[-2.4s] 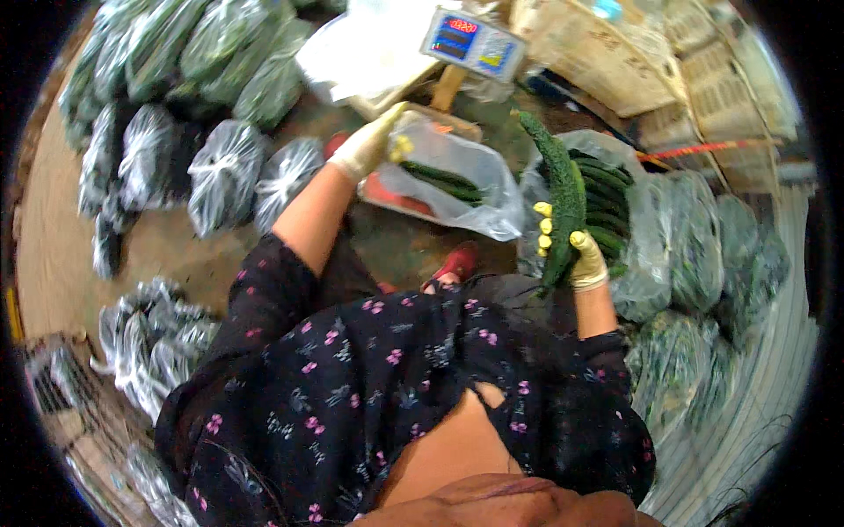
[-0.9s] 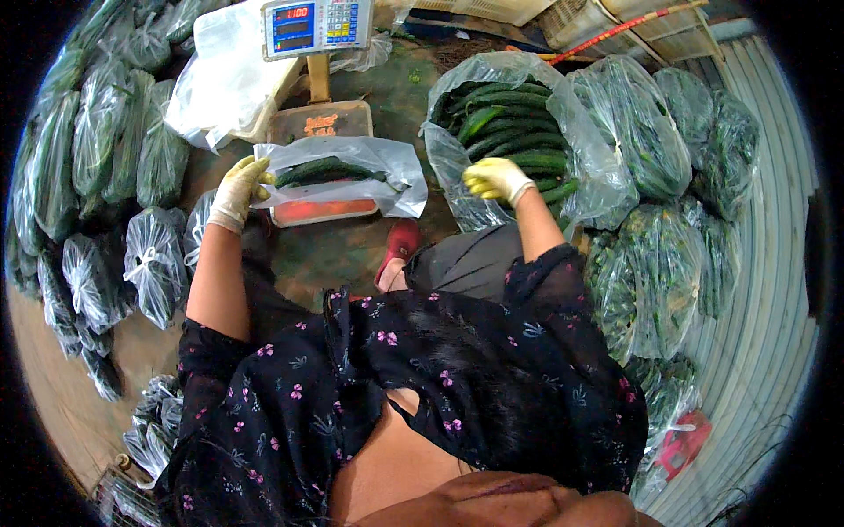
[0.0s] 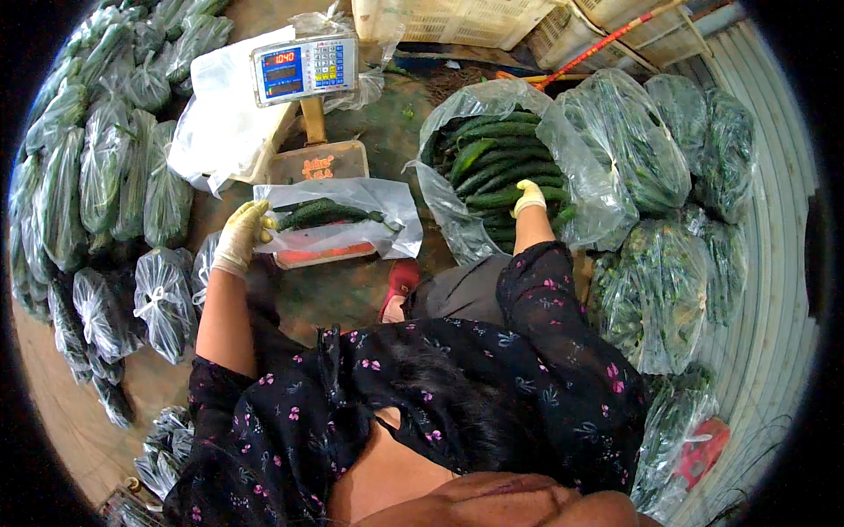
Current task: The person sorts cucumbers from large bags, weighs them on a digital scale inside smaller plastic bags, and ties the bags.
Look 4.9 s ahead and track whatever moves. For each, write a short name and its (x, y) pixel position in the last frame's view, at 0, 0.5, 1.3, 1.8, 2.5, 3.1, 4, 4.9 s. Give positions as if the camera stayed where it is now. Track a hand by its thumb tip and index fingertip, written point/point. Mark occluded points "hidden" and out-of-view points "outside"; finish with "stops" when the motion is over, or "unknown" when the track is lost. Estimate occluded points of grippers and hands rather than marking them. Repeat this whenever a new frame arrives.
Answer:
pair of green cucumbers: (517, 198) (583, 244) hidden hidden hidden hidden hidden hidden
pair of green cucumbers: hidden hidden hidden (504, 212) (531, 228) (605, 286) hidden hidden
left hand: (264, 202)/(268, 205) (258, 191)/(264, 197) (239, 201)/(248, 205) (237, 208)/(250, 209) (244, 202)/(257, 203) (237, 199)/(245, 198) (232, 205)/(242, 203) (232, 206)/(246, 198)
right hand: (518, 180)/(522, 188) (594, 260)/(583, 205) (568, 279)/(566, 278) (519, 222)/(514, 202) (540, 214)/(552, 186) (613, 291)/(607, 260) (562, 235)/(562, 227) (509, 273)/(504, 257)

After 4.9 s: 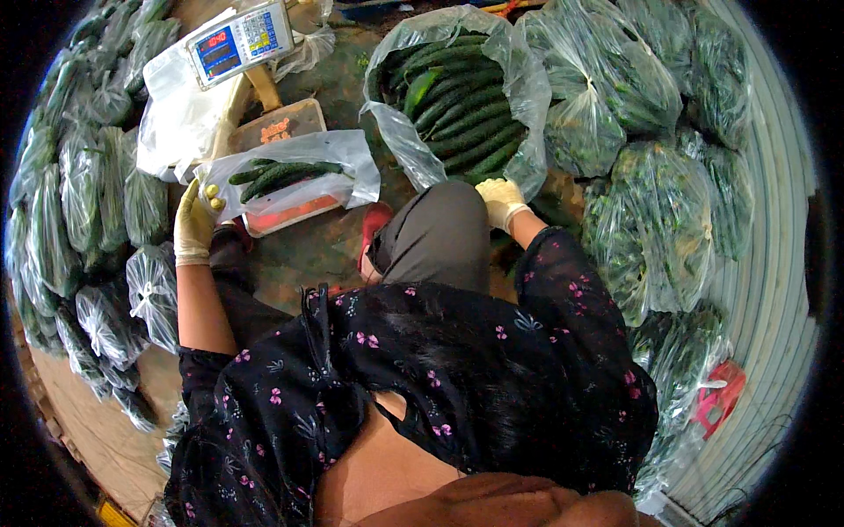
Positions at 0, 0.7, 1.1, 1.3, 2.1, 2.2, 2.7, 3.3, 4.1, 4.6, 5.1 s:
small clear plastic bag: (290, 175) (293, 176) (290, 175) (285, 177) (253, 195) (252, 198) (266, 186) (260, 171) (284, 167) stops
pair of green cucumbers: hidden hidden (492, 169) (520, 125) (274, 154) (275, 181) (272, 177) (282, 164) stops
left hand: (193, 185)/(206, 175) (197, 184)/(209, 174) (198, 180)/(209, 170) (190, 185)/(198, 171) (188, 186)/(206, 168) (183, 191)/(202, 173) (189, 182)/(207, 169) (159, 191)/(162, 167) (194, 186)/(201, 165) (195, 172)/(201, 157) (198, 171)/(202, 156)
right hand: (491, 211)/(483, 194) (480, 195)/(483, 187) (509, 184)/(502, 155) (539, 111)/(518, 84) (297, 180)/(283, 154) (305, 188)/(294, 163) (271, 175)/(267, 157) (333, 139)/(322, 120) (465, 233)/(463, 231) (467, 186)/(472, 178) (535, 108)/(523, 96)

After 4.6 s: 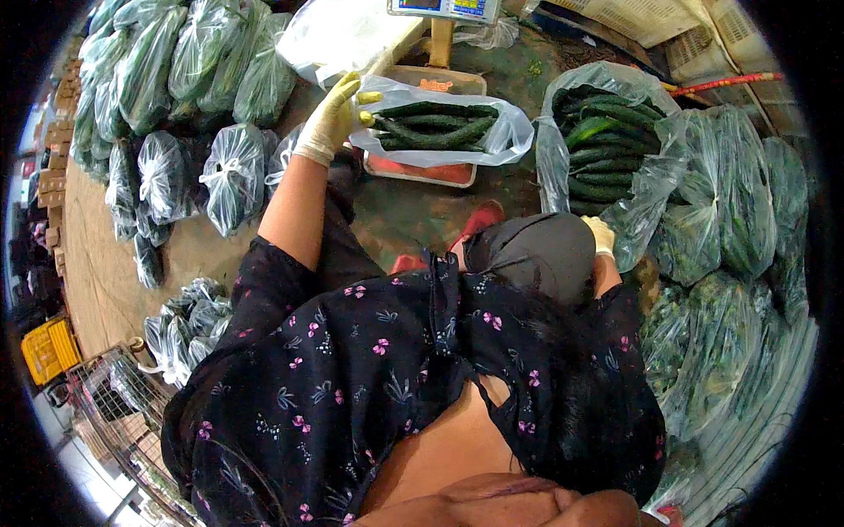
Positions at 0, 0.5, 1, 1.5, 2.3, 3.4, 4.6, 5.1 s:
long green cucumber: hidden (635, 197) (513, 125) (433, 116) (433, 116) hidden hidden hidden
straight green cucumber: hidden hidden hidden hidden (610, 230) (595, 132) (427, 117) hidden
left hand: (355, 83)/(362, 72) (359, 84)/(364, 73) (363, 81)/(371, 69) (343, 77)/(358, 59) (341, 86)/(358, 72) (350, 76)/(366, 65) (339, 87)/(358, 66) (328, 87)/(347, 68)
right hand: (578, 231)/(584, 226) (677, 205)/(671, 188) (591, 137)/(570, 100) (517, 125)/(515, 122) (594, 258)/(595, 246) (654, 138)/(625, 109) (621, 203)/(614, 195) (596, 263)/(616, 248)

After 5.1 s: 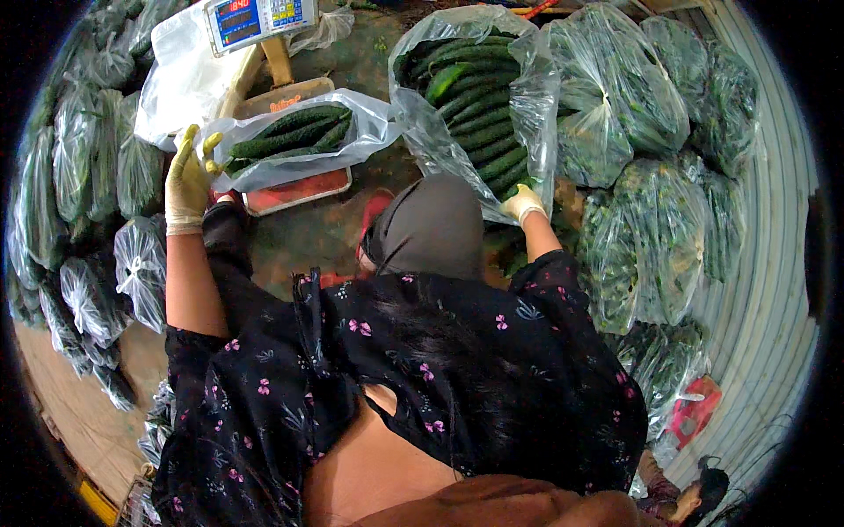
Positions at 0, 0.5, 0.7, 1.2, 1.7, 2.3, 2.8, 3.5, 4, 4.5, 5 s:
small clear plastic bag: (301, 140) (296, 135) (296, 133) (292, 136) (293, 141) (302, 139) (302, 134) (298, 139) (289, 150) (275, 148) (298, 143)
long green cucumber: hidden (500, 167) (501, 171) (531, 111) (556, 102) (540, 227) (519, 234) (545, 216) (295, 134) stops
slim green cucumber: hidden (504, 182) (505, 186) (513, 142) (539, 147) (536, 243) (516, 248) (522, 239) hidden hidden hidden
left hand: (183, 154)/(194, 128) (198, 162)/(202, 135) (194, 159)/(203, 132) (185, 147)/(194, 125) (180, 153)/(193, 127) (193, 143)/(197, 132) (199, 146)/(192, 135) (207, 146)/(210, 137) (240, 144)/(231, 147) (179, 131)/(187, 118) (181, 145)/(189, 123)
right hand: (506, 205)/(522, 183) (510, 147)/(531, 165) (513, 149)/(521, 162) (579, 112)/(568, 96) (602, 118)/(594, 84) (571, 204)/(564, 207) (561, 224)/(554, 234) (611, 204)/(592, 190) (344, 93)/(337, 92) (353, 97)/(354, 96) (521, 197)/(522, 183)

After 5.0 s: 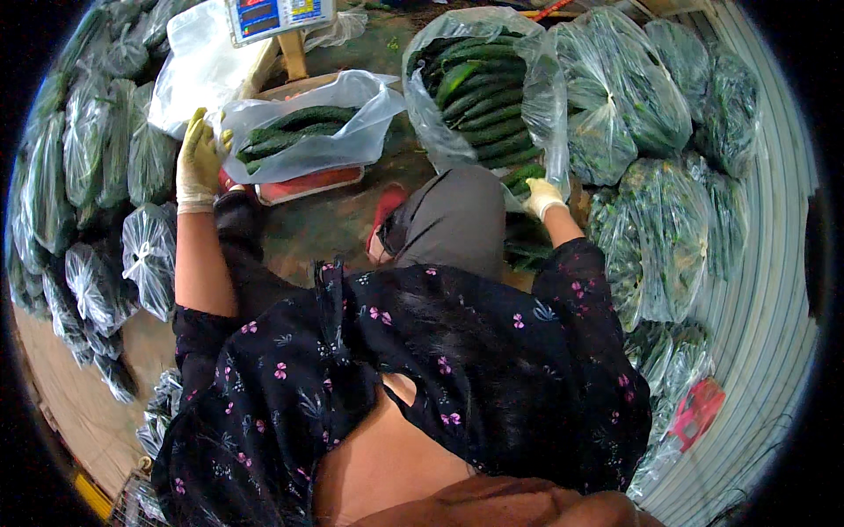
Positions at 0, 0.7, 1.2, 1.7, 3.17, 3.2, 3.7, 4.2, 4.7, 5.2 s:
curved green cucumber: hidden (511, 167) (511, 167) (508, 171) (339, 73) (333, 81) (396, 132) (463, 183) (378, 108) (293, 133)
thick green cucumber: hidden (512, 186) (514, 192) (517, 186) (367, 108) (359, 116) (415, 155) (493, 170) (601, 214) (595, 218)
left hand: (195, 130)/(205, 110) (193, 141)/(205, 122) (198, 147)/(209, 125) (198, 145)/(209, 121) (224, 142)/(195, 119) (242, 147)/(211, 112) (381, 215)/(364, 142) (362, 181)/(431, 167) (325, 147)/(342, 143) (267, 176)/(278, 171)
right hand: (528, 197)/(529, 183) (526, 176)/(541, 165) (516, 178)/(539, 168) (523, 160)/(543, 164) (429, 36)/(423, 4) (423, 37)/(415, 5) (436, 75)/(438, 59) (593, 150)/(567, 84) (651, 197)/(648, 176) (596, 216)/(614, 205)

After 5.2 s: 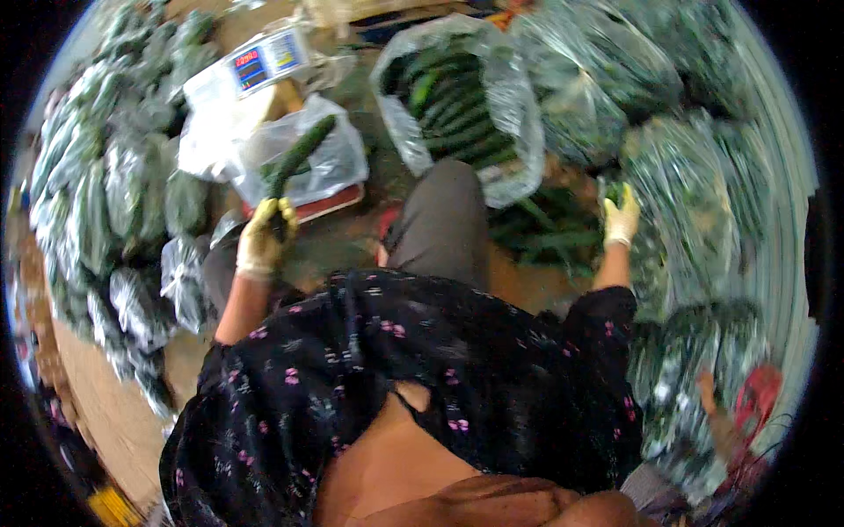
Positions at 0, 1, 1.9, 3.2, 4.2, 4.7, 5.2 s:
curved green cucumber: (293, 161) (302, 86) (291, 167) hidden hidden hidden hidden
slim green cucumber: hidden hidden (503, 170) (565, 131) (583, 168) (590, 184) (590, 184)
dark green cucumber: hidden hidden hidden hidden (488, 165) (498, 173) (523, 186)
left hand: (270, 198)/(281, 193) (255, 157)/(248, 164) (221, 180)/(231, 169) stops
right hand: (611, 202)/(628, 186) (287, 131)/(273, 109) (519, 192)/(520, 193) (578, 137)/(576, 115) (518, 142)/(520, 138) (472, 158)/(478, 177) (541, 188)/(517, 192)

